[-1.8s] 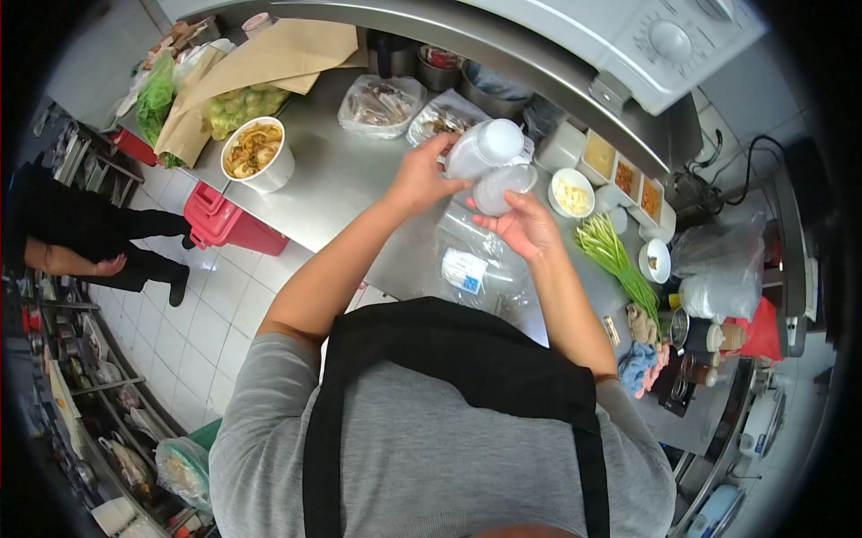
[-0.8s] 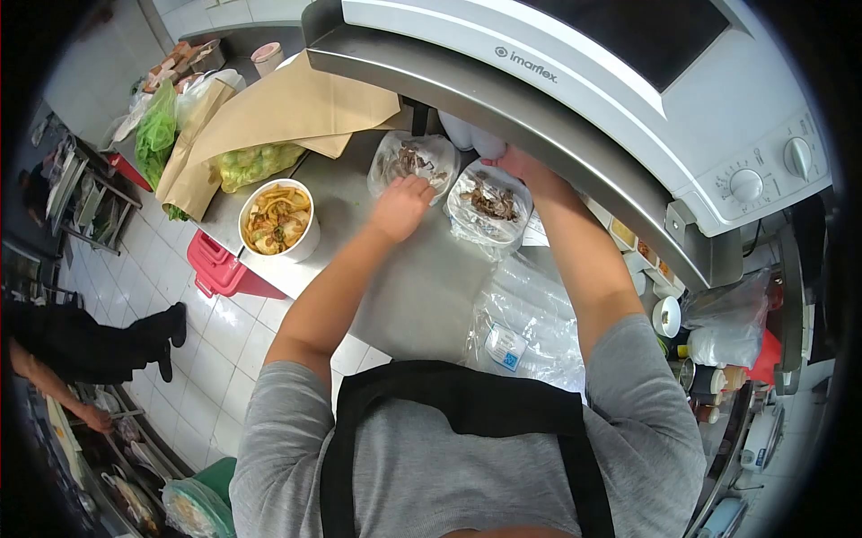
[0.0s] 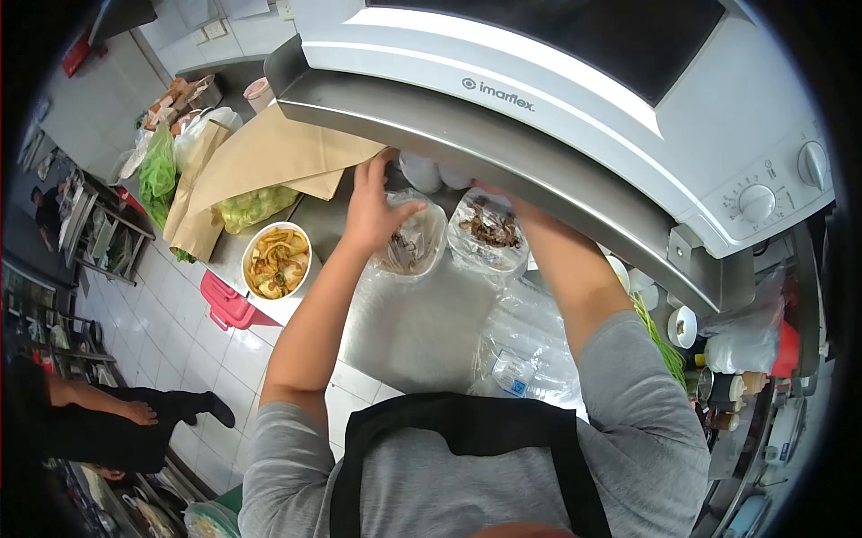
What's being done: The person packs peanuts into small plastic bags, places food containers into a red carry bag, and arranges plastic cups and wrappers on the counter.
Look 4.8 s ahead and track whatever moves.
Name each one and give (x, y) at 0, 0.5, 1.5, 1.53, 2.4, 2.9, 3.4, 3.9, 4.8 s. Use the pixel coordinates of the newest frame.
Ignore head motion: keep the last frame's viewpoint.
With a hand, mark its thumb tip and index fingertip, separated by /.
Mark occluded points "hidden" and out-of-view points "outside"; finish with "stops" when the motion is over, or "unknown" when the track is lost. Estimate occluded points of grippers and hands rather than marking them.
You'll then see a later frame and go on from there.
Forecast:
stacks of small translucent plastic cups: (434, 172) (440, 172) (453, 173) stops
stacks of small translucent plastic cups: hidden hidden hidden hidden (533, 395) (529, 377) (500, 397) (538, 390) (750, 454)
clear plastic bag of cups and lids with blue label: (531, 344) (531, 344) (536, 370) (536, 369) (556, 363) (554, 362) (558, 371) (558, 371) (581, 379)
left hand: (416, 196)/(392, 160) (444, 171)/(433, 154) (539, 392)/(566, 378) (537, 389)/(560, 378) (489, 377)/(497, 367) (496, 378)/(526, 357) (493, 401)/(519, 385) (514, 387)/(536, 354) (544, 410)/(565, 395)
right hand: (471, 146)/(484, 129) (518, 198)/(527, 183) (558, 381)/(571, 367) (561, 379)/(575, 365) (529, 399)/(551, 383) (518, 405)/(536, 377) (499, 431)/(516, 388) (555, 408)/(554, 385) (750, 469)/(749, 458)

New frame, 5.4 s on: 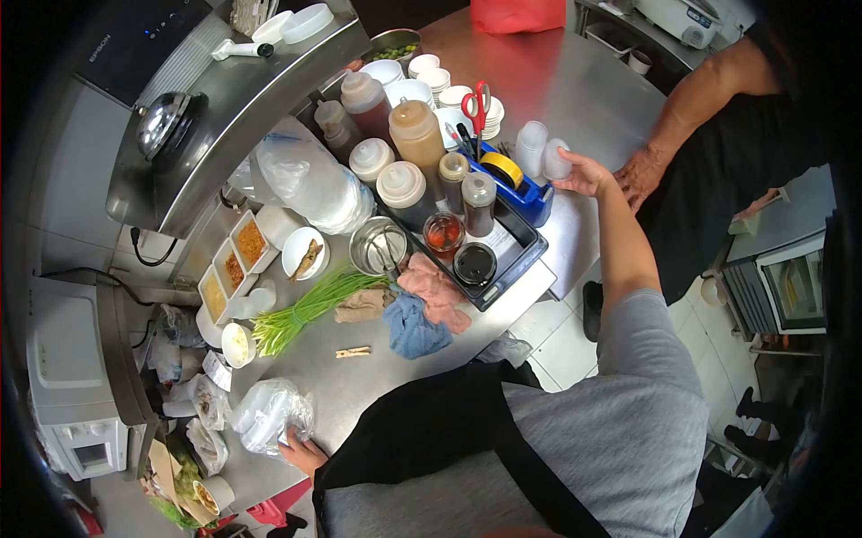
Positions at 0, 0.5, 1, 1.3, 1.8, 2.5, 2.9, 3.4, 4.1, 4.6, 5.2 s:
stacks of small translucent plastic cups: (543, 151) (540, 147) (549, 150) (549, 150) (549, 150) (549, 150) (513, 132) hidden hidden hidden hidden
clear plastic bag of cups and lids with blue label: (272, 414) (273, 413) (268, 416) (267, 422) (268, 426) (271, 422) (273, 418) (269, 425) (259, 452) (260, 443) (266, 439)
left hand: (304, 442)/(290, 428) (305, 442)/(290, 429) (304, 444)/(289, 432) (302, 445)/(286, 433) (303, 446)/(284, 437) (303, 445)/(287, 435) (304, 445)/(289, 433) (295, 451)/(287, 444) (284, 476)/(257, 471) (241, 448)/(241, 448) (269, 458)/(262, 450)
right hand: (560, 149)/(551, 154) (556, 134)/(552, 132) (499, 155)/(502, 156) (504, 106)/(504, 101) (122, 45)/(114, 42) (548, 119)/(541, 95) (514, 143)/(511, 112) (589, 62)/(579, 60) (324, 441)/(302, 432) (270, 451)/(268, 449) (270, 432)/(266, 427)

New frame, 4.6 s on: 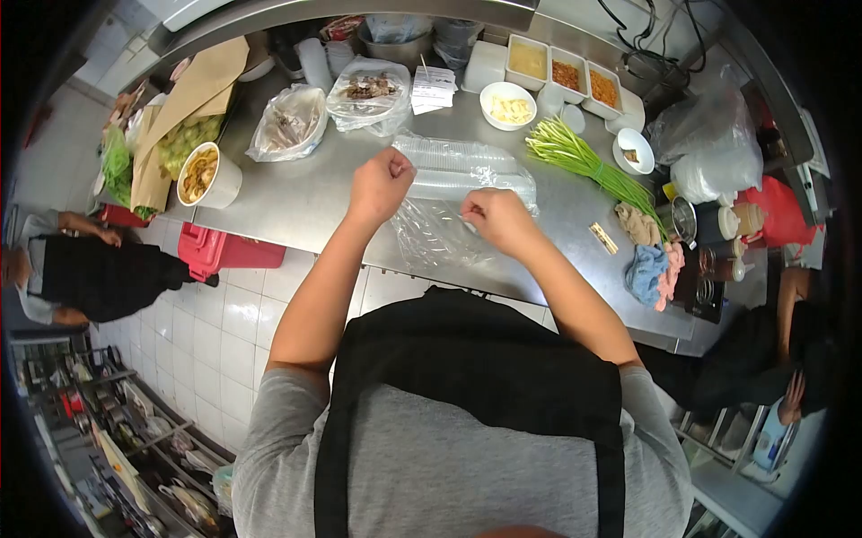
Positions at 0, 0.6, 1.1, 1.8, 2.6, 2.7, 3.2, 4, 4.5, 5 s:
clear plastic bag of cups and lids with blue label: (458, 195) (459, 199) (460, 194) (472, 193) (476, 162) (475, 161) (464, 177) (464, 198) (467, 251) (516, 267)
left hand: (410, 171)/(403, 170) (426, 216)/(443, 202) (413, 216)/(445, 203) (445, 205)/(452, 198) (466, 129)/(462, 117) (460, 124)/(457, 115) (462, 160)/(462, 145) (453, 155)/(433, 156) (456, 218)/(441, 221) (496, 228)/(484, 235)
right hand: (467, 215)/(465, 212) (476, 199)/(484, 192) (465, 208)/(462, 197) (470, 220)/(469, 193) (496, 147)/(501, 140) (499, 143)/(504, 139) (485, 157)/(494, 146) (473, 172)/(497, 185) (498, 245)/(510, 247) (521, 278)/(518, 245)

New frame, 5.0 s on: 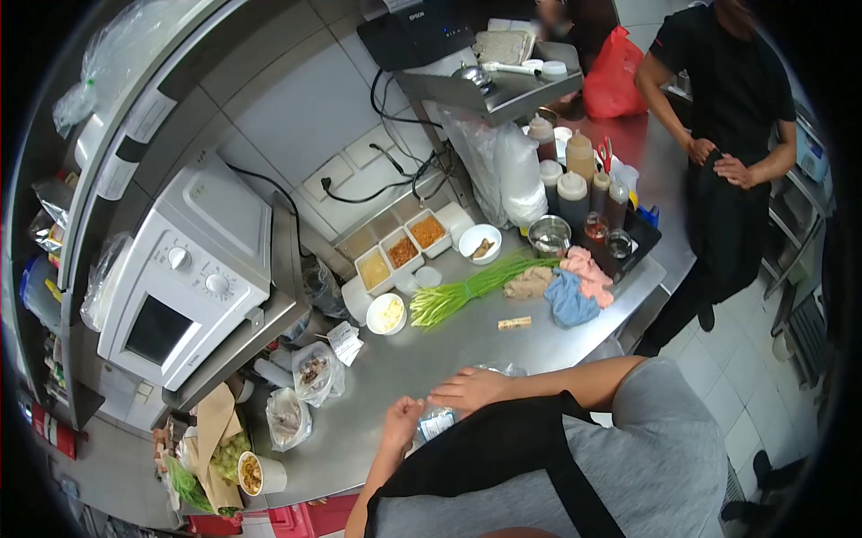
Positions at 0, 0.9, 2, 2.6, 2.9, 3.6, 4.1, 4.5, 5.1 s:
clear plastic bag of cups and lids with blue label: (451, 410) (521, 377) (552, 339) stops
left hand: (422, 400)/(418, 410) (522, 389)/(513, 364) (538, 383)/(530, 357) (541, 379)/(531, 350) stops
right hand: (456, 414)/(431, 401) (532, 360)/(525, 357) (657, 165)/(657, 161) (644, 206)/(652, 214) (651, 203)/(651, 209) (669, 221)/(662, 219) (667, 211)/(665, 218) (666, 219)/(669, 227) (664, 226)/(665, 235)

